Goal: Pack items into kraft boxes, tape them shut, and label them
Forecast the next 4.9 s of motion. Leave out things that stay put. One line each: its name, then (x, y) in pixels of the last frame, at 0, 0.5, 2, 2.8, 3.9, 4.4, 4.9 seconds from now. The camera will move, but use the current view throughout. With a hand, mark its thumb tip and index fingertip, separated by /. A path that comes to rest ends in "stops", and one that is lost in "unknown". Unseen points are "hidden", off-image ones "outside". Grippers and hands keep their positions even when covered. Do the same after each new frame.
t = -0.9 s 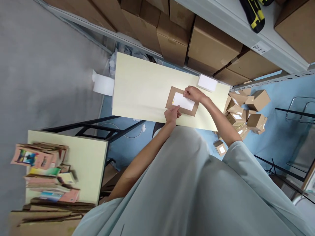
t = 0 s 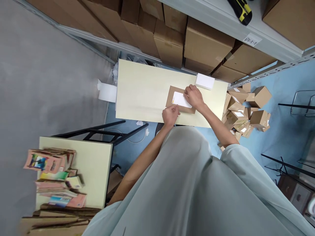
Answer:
left hand: (177, 105)/(179, 110) (182, 109)/(177, 97) (162, 90)/(163, 90) (163, 93)/(164, 94) (167, 109)/(167, 100) (168, 109)/(167, 101) unknown
right hand: (186, 95)/(185, 92) (189, 111)/(191, 100) (189, 104)/(189, 106) (187, 97)/(193, 95) (180, 109)/(179, 110) (180, 110)/(182, 106) (185, 107)/(180, 106)

